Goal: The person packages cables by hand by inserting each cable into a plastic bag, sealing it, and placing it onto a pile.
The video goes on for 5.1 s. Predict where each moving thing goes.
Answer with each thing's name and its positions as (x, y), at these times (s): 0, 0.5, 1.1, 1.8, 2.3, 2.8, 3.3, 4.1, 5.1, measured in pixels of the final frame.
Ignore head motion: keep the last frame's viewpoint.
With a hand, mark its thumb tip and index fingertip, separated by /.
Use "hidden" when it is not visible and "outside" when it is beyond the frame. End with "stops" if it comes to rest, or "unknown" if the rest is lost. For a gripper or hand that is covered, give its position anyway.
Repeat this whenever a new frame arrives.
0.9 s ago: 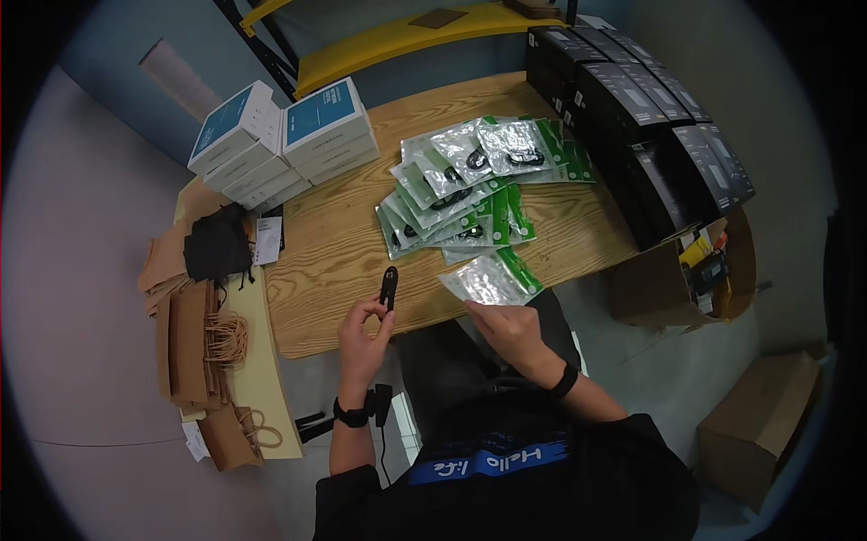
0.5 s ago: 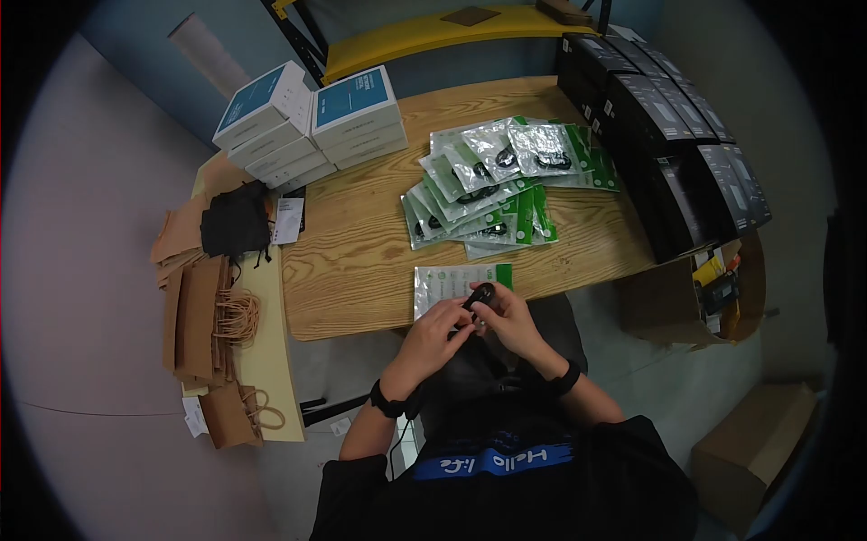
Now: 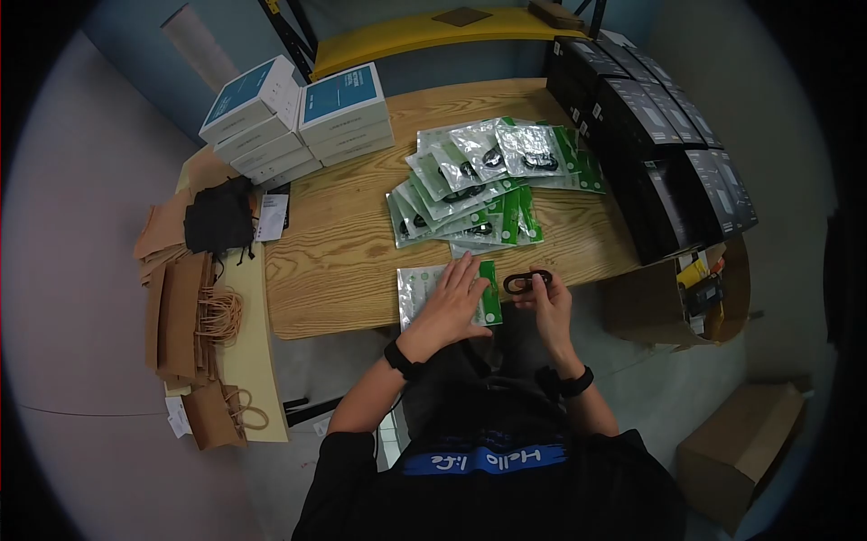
coiled black cable: (526, 281) (513, 286) (494, 288) (461, 295) (436, 300) (448, 299) (467, 341) (464, 356) (549, 170)
clear plastic bag with green top: (447, 295) (440, 295) (441, 294) (429, 289) (436, 291) (447, 283) (462, 335) (457, 353) (538, 159)
left hand: (488, 331)/(485, 281) (485, 326)/(476, 279) (489, 321)/(477, 276) (484, 332)/(475, 271) (445, 325)/(428, 264) (459, 319)/(432, 255) (460, 333)/(453, 321) (465, 328)/(467, 318) (409, 305)/(403, 283)
right hand: (537, 274)/(530, 269) (522, 281)/(516, 274) (498, 289)/(500, 277) (481, 295)/(478, 294) (472, 291)/(469, 296) (486, 305)/(487, 295) (492, 320)/(501, 305) (483, 333)/(485, 322) (593, 158)/(594, 156)

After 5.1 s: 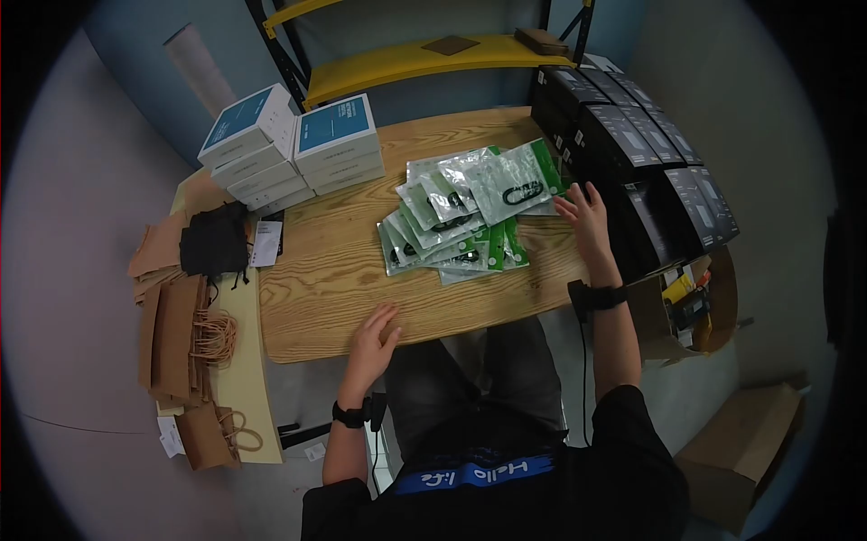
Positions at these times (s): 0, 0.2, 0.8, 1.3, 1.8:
coiled black cable: (523, 192) (523, 192) (523, 192) (549, 204) (549, 206)
clear plastic bag with green top: (515, 181) (515, 181) (515, 181) (535, 198) (538, 202)
pile of bagged cables: (467, 212) (467, 212) (480, 210) (491, 201) (491, 201)
left hand: (400, 330)/(395, 309) (405, 327)/(391, 294) (435, 272)/(408, 234) (461, 273)/(435, 229) (428, 323)/(416, 294)
right hand: (575, 184)/(576, 182) (534, 243)/(549, 214) (509, 292)/(523, 246) (529, 272)/(546, 233) (527, 293)/(546, 250)

